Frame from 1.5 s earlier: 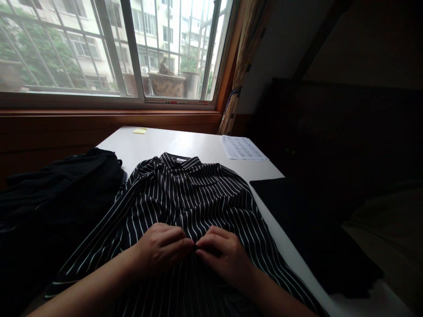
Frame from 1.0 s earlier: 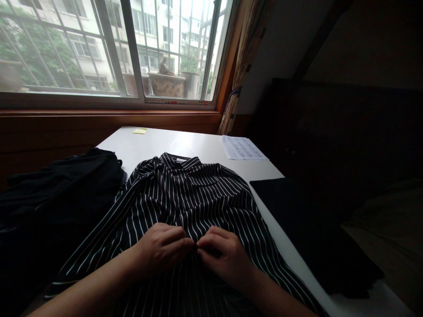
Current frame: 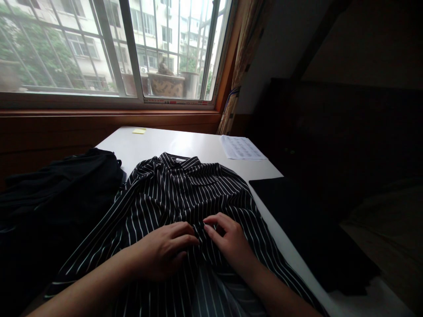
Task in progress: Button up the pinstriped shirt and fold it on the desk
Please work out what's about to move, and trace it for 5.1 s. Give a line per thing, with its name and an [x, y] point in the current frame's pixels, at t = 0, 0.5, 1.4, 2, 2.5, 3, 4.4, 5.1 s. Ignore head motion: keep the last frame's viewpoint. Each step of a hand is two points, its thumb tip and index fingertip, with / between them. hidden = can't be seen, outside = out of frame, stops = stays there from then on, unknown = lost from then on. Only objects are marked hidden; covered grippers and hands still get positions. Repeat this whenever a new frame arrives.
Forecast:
left hand: [182, 253]/[201, 247] [180, 218]/[186, 213] [179, 238]/[189, 236] [168, 265]/[182, 260] [173, 300]/[181, 295] [189, 305]/[199, 290] [192, 268]/[200, 266] [190, 259]/[193, 258]
right hand: [207, 226]/[204, 224] [214, 227]/[212, 229] [224, 244]/[213, 250] [218, 270]/[212, 269] [213, 265]/[211, 258] [221, 277]/[216, 258] [221, 280]/[226, 271] [222, 272]/[223, 263]

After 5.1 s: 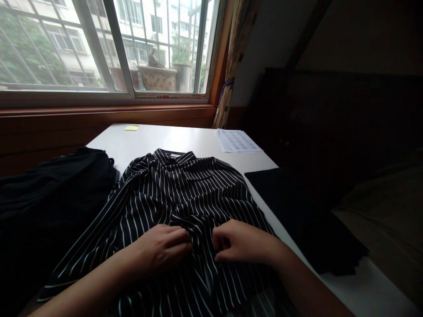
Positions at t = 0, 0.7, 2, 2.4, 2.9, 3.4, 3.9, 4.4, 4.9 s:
left hand: [187, 252]/[190, 251] [184, 257]/[188, 260] [186, 237]/[193, 228] [182, 252]/[176, 257] [171, 234]/[160, 247] [169, 218]/[161, 228] [180, 228]/[197, 216] [184, 233]/[187, 236] [181, 237]/[189, 237]
right hand: [219, 263]/[220, 254] [197, 263]/[191, 243] [223, 199]/[219, 196] [240, 191]/[233, 186] [234, 206]/[233, 204] [273, 174]/[263, 172] [228, 209]/[213, 186] [223, 223]/[214, 213] [220, 216]/[216, 210]

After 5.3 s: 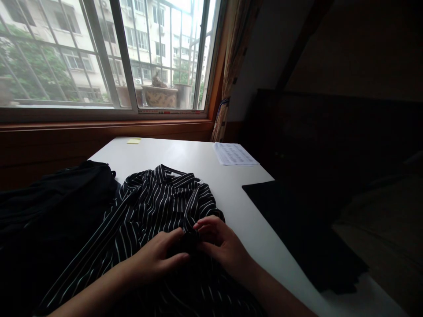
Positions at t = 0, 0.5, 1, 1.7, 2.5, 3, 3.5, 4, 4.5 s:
black pinstriped shirt: [172, 237] [173, 237] [172, 238] [171, 237] [173, 239] [171, 246] [172, 251] [177, 252] [178, 247]
left hand: [187, 258]/[187, 245] [176, 234]/[180, 243] [186, 248]/[184, 260] [186, 250]/[170, 261] [167, 226]/[171, 235] [106, 236]/[100, 220] unknown
right hand: [198, 248]/[199, 224] [200, 243]/[198, 236] [196, 252]/[192, 240] [219, 223]/[218, 223] [237, 215]/[234, 207] [194, 271]/[191, 269] [197, 250]/[200, 258] [200, 245]/[200, 249] [198, 258]/[193, 246]

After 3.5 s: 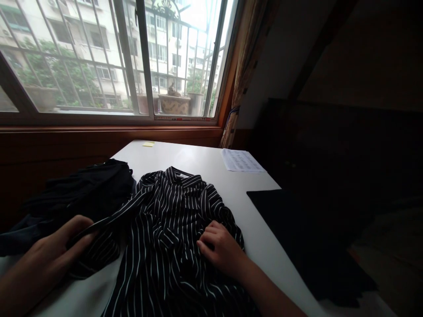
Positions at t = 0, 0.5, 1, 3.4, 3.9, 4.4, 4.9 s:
black pinstriped shirt: [177, 240] [182, 240] [183, 237] [177, 240] [178, 249] [179, 258] [184, 254]
right hand: [199, 242]/[202, 249] [202, 238]/[202, 242] [199, 248]/[196, 238] [243, 290]/[230, 276] unknown

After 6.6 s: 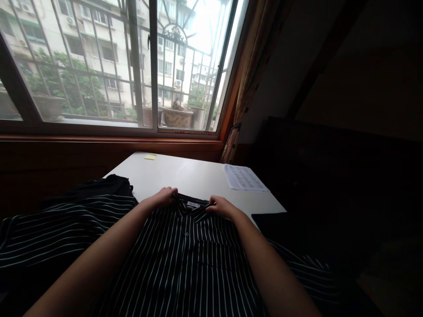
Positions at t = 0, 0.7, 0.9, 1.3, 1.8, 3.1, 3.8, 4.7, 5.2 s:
black pinstriped shirt: [184, 269] [183, 254] [183, 254] [184, 258] [185, 265] [186, 249] [187, 251] [188, 253] [190, 254]
left hand: [177, 199]/[177, 195] [173, 191]/[176, 188] [180, 200]/[179, 200] [174, 217]/[172, 205] [182, 212]/[175, 203] [187, 197]/[181, 189] [180, 196]/[178, 187] [190, 206]/[195, 199] [190, 207]/[195, 199]
right hand: [208, 209]/[209, 205] [205, 194]/[201, 189] [205, 198]/[203, 194] [218, 226]/[218, 216] [222, 220]/[219, 210] [203, 199]/[208, 192] [216, 201]/[218, 193] [200, 223]/[195, 219] [285, 251]/[284, 248]

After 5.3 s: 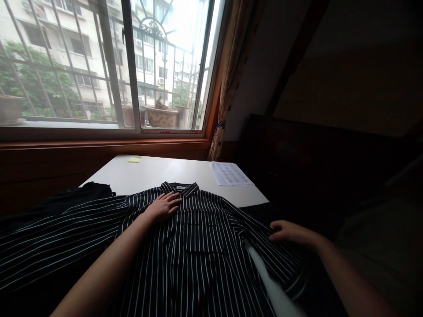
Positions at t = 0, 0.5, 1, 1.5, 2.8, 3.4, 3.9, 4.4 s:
black pinstriped shirt: [180, 255] [180, 255] [179, 254] [179, 252] [175, 252] [174, 250] [174, 248] [177, 253]
right hand: [272, 237]/[273, 237] [279, 206]/[274, 203] [244, 202]/[240, 198] [202, 200]/[203, 203] [192, 200]/[194, 192] [194, 199]/[197, 191] [192, 198]/[193, 192] outside/[150, 311]

